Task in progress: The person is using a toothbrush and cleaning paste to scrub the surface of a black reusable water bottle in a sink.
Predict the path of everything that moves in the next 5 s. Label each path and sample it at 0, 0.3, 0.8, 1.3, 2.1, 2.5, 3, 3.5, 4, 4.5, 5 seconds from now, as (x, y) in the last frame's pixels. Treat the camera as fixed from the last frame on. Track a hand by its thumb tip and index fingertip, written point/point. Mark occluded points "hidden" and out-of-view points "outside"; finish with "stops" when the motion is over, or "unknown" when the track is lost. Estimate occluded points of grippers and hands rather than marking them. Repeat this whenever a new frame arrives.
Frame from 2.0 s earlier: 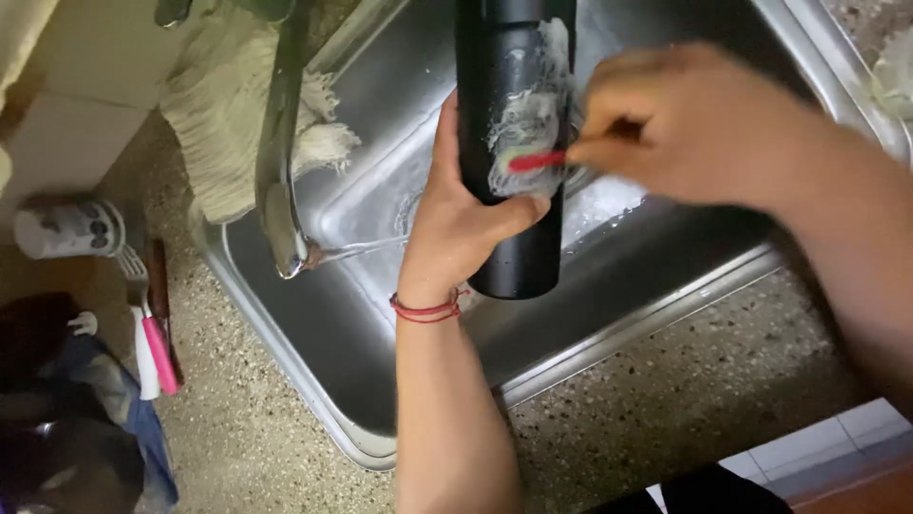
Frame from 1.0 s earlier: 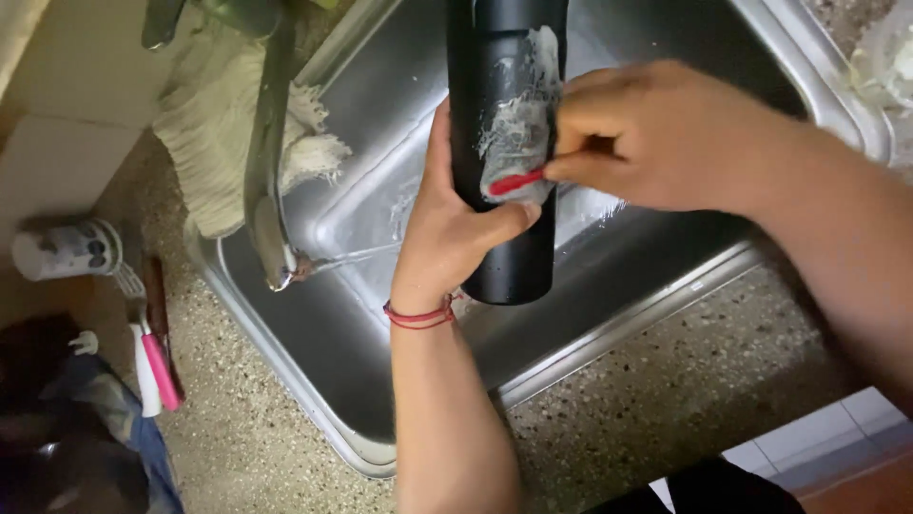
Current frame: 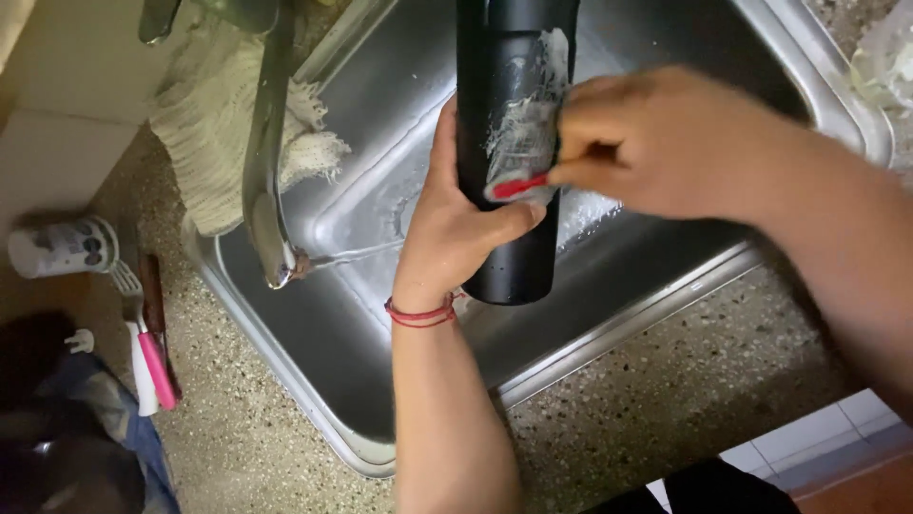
black water bottle: (514, 117) (510, 117) (512, 119) (500, 114) (502, 112) (502, 113) (520, 112) (524, 105) (516, 97) (509, 94) (505, 98)
red and yellow toothbrush: (552, 178) (550, 171) (544, 170) (558, 159) (561, 141) (566, 136) (577, 91) (562, 110) (547, 137) (541, 139) (583, 81)
left hand: (535, 205)/(488, 93) (532, 205)/(482, 89) (533, 207)/(483, 94) (523, 207)/(463, 93) (526, 201)/(472, 88) (527, 200)/(483, 94) (542, 201)/(491, 83) (547, 200)/(495, 84) (548, 198)/(456, 82) (538, 194)/(482, 80) (537, 193)/(464, 78)
right hand: (563, 180)/(597, 185) (557, 172)/(578, 171) (551, 175)/(582, 172) (568, 165)/(600, 169) (562, 143)/(609, 142) (569, 136)/(617, 142) (579, 88)/(638, 88) (563, 107)/(612, 129) (548, 131)/(596, 146) (543, 137)/(581, 144) (579, 86)/(647, 81)

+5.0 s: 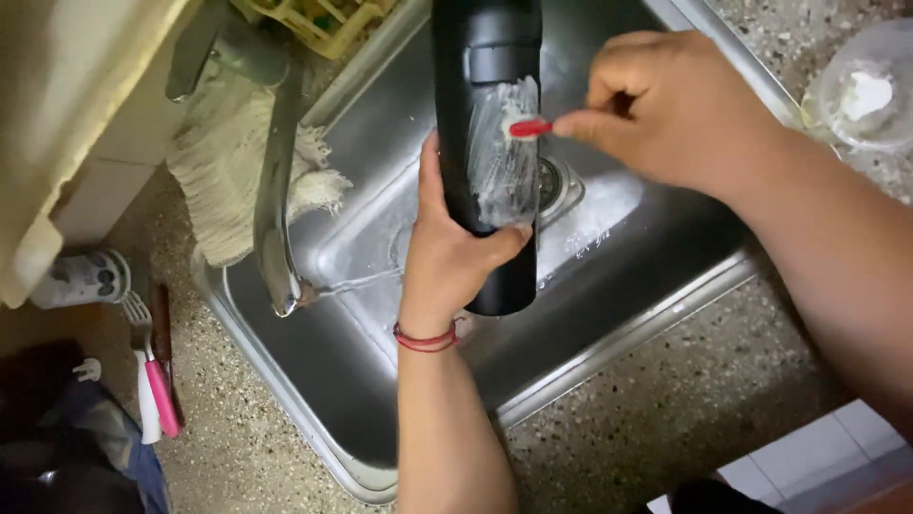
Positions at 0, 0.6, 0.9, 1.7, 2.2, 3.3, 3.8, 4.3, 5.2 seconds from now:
black water bottle: (489, 143) (522, 150) (513, 149) (528, 152) (522, 158) (529, 162) (534, 162) (554, 175) outside
red and yellow toothbrush: (559, 126) (571, 132) (545, 159) outside outside outside outside outside outside
left hand: (520, 226)/(453, 125) (543, 237)/(472, 121) (542, 238)/(469, 128) (553, 244)/(486, 130) (551, 255)/(491, 134) (554, 266)/(492, 135) (558, 265)/(494, 133) (566, 275)/(518, 134) outside/(568, 392)
right hand: (557, 129)/(616, 125) (565, 136)/(626, 127) (542, 157)/(595, 155) outside outside outside outside outside outside

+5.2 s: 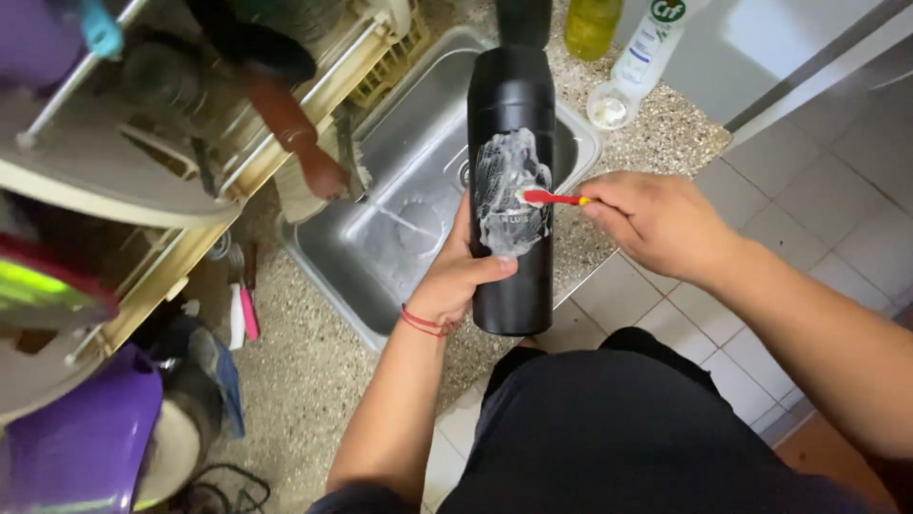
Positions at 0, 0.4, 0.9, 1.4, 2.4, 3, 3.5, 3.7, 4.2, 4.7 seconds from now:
black water bottle: (512, 193) (525, 151) (566, 152) (544, 179) (531, 156) (532, 166) (529, 163) (524, 159) (526, 167) (517, 170)
red and yellow toothbrush: (579, 200) (584, 171) (634, 149) (612, 158) (587, 193) (602, 202) (601, 185) (638, 167) (604, 209) (605, 176)
left hand: (513, 260)/(473, 176) (553, 231)/(475, 137) (620, 231)/(518, 136) (565, 282)/(477, 163) (545, 272)/(467, 149) (548, 288)/(474, 159) (544, 284)/(473, 163) (539, 286)/(468, 158) (540, 297)/(475, 168) (536, 294)/(466, 173)
right hand: (589, 207)/(579, 200) (597, 177)/(579, 164) (662, 136)/(650, 146) (624, 163)/(637, 164) (600, 205)/(600, 184) (625, 215)/(618, 186) (633, 203)/(621, 186) (657, 177)/(667, 159) (639, 219)/(619, 195) (635, 175)/(629, 179)

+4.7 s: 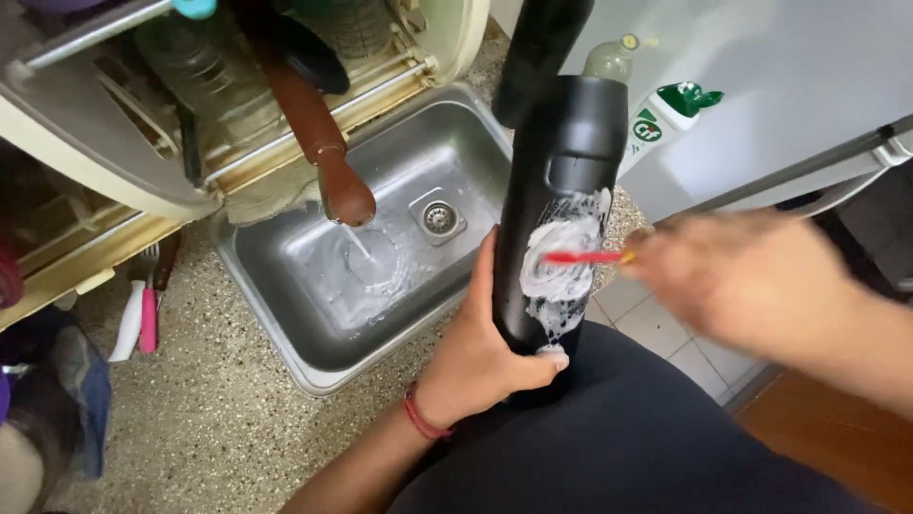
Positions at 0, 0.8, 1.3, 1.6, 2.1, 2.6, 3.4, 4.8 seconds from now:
black water bottle: (556, 236) (554, 236) (553, 243) (553, 247) (537, 246) (563, 260) (576, 261) (575, 255)
red and yellow toothbrush: (621, 257) (641, 246) (602, 287) (604, 273) (606, 272) (629, 274) (661, 269) (680, 274)
left hand: (561, 355)/(497, 225) (554, 366)/(492, 230) (554, 373)/(488, 237) (556, 378)/(489, 240) (536, 370)/(488, 241) (566, 419)/(526, 243) (579, 420)/(521, 245) (565, 431)/(513, 250)
right hand: (648, 263)/(640, 265) (649, 260)/(655, 236) (633, 299)/(613, 276) (610, 290)/(619, 261) (614, 280)/(618, 283) (645, 292)/(638, 280) (679, 285)/(708, 295) (676, 285)/(710, 271)

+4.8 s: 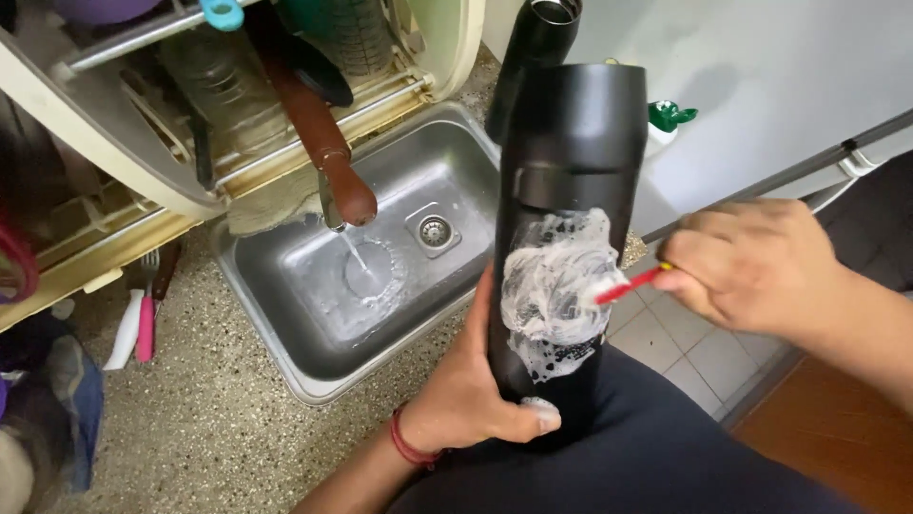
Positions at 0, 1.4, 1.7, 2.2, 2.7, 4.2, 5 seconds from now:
black water bottle: (562, 251) (554, 255) (553, 251) (547, 255) (541, 257) (556, 255) (546, 250)
red and yellow toothbrush: (659, 270) (634, 276) (635, 266) (631, 270) (611, 300) (650, 239) (641, 281)
left hand: (555, 413)/(505, 249) (547, 410)/(497, 257) (541, 404)/(493, 260) stops
right hand: (655, 279)/(687, 267) (650, 289)/(671, 294) (636, 273)/(674, 273) (638, 287)/(658, 286) (608, 310)/(626, 312) (662, 251)/(690, 250) (650, 301)/(675, 287)

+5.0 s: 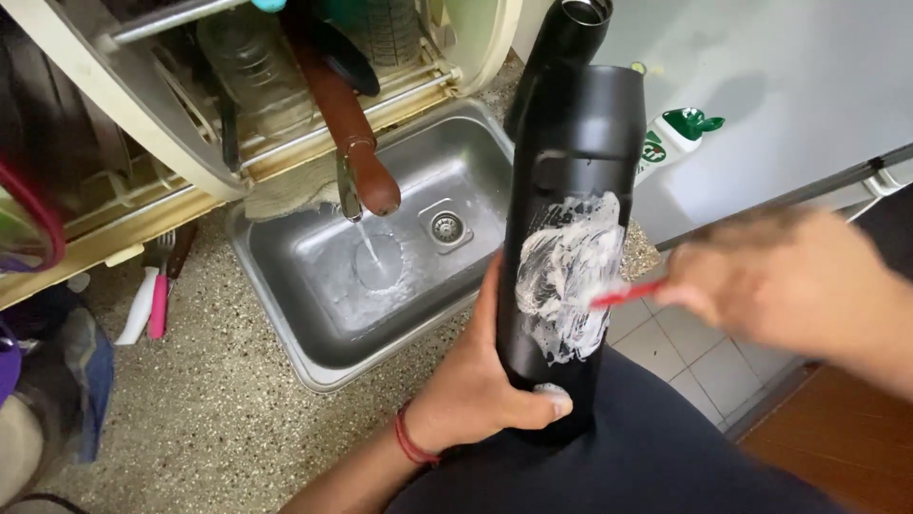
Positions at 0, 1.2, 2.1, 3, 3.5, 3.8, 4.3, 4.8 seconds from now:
black water bottle: (569, 248) (580, 247) (576, 252) (584, 248) (582, 248) (595, 242) (554, 274) (548, 286)
red and yellow toothbrush: (662, 286) (636, 316) (637, 290) (642, 264) (767, 170) (666, 252) (615, 264) (631, 319)
left hand: (562, 399)/(509, 240) (572, 394)/(508, 239) (573, 403)/(509, 245) (576, 397)/(514, 245) (565, 406)/(515, 237) (574, 411)/(519, 229) (533, 109)/(572, 49) (499, 106)/(475, 140)
right hand: (671, 306)/(697, 294) (635, 333)/(678, 314) (636, 309)/(661, 299) (651, 295)/(706, 269) (784, 166)/(747, 226) (697, 252)/(601, 241) (637, 262)/(595, 297) (645, 332)/(626, 319)

